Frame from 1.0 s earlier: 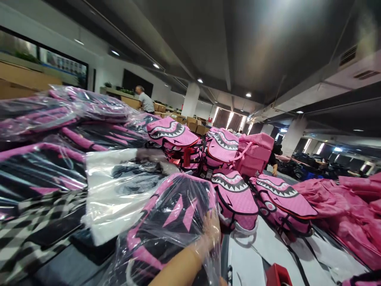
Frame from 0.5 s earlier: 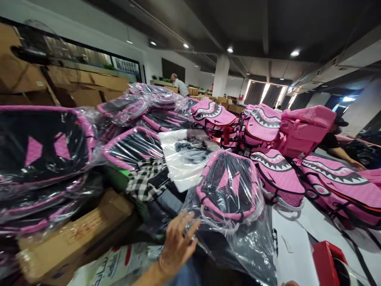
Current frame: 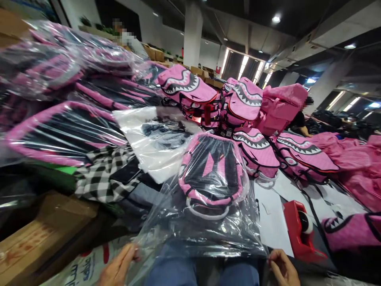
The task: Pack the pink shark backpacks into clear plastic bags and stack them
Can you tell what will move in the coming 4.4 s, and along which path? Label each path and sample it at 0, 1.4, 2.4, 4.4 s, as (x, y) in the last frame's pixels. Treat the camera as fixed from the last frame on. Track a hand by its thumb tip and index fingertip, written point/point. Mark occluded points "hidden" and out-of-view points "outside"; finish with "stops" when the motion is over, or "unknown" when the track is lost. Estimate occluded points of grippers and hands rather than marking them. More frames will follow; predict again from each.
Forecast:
clear plastic bag: (208, 203) (210, 185) (210, 185) (207, 180)
left hand: (134, 247)/(135, 249) (145, 201)/(152, 198) (209, 210)/(204, 200) (209, 196)/(202, 201)
right hand: (273, 257)/(273, 257) (266, 216)/(261, 221) (262, 207)/(260, 210) (317, 267)/(309, 283)

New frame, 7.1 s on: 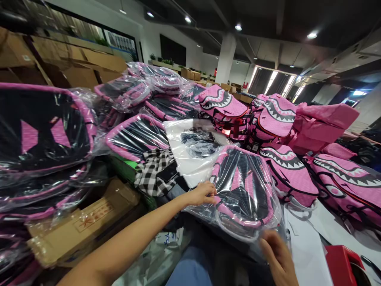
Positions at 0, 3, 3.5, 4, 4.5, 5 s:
pink shark backpack: (243, 189) hidden (55, 106) stops
clear plastic bag: (239, 199) hidden (58, 107) stops
pink shark backpack: (288, 173) (297, 170) (247, 203) (242, 200) (239, 191) (238, 192)
right hand: (248, 233)/(249, 239) (312, 164)/(311, 167) unknown

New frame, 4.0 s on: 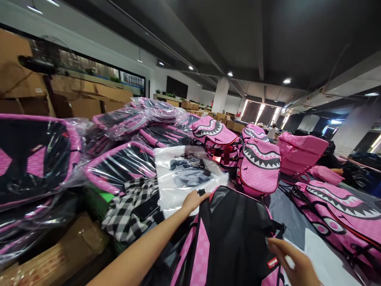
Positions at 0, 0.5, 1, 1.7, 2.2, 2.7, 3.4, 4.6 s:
pink shark backpack: (232, 242) (229, 229) (226, 230) (234, 247) (239, 236) (230, 243) (230, 240) (230, 247)
left hand: (206, 194)/(201, 197) (204, 187)/(202, 187) unknown

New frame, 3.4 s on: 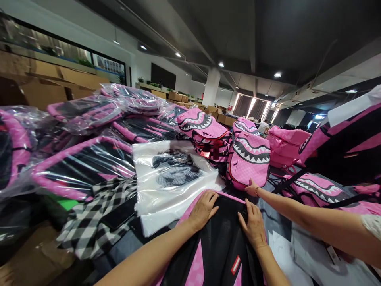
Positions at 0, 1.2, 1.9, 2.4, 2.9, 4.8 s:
pink shark backpack: (217, 242) (218, 250) (219, 253) (219, 251) (218, 253) (204, 252)
left hand: (217, 205)/(221, 197) (234, 231)/(225, 211) (225, 213)/(225, 205) outside (224, 241)/(225, 221) unknown

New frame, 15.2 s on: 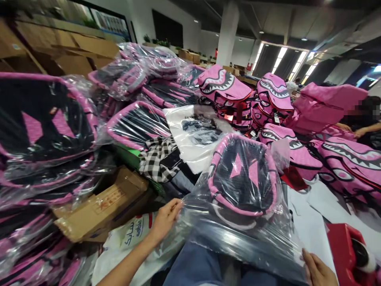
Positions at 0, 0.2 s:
left hand: (186, 204)/(184, 208) (184, 201)/(186, 194)

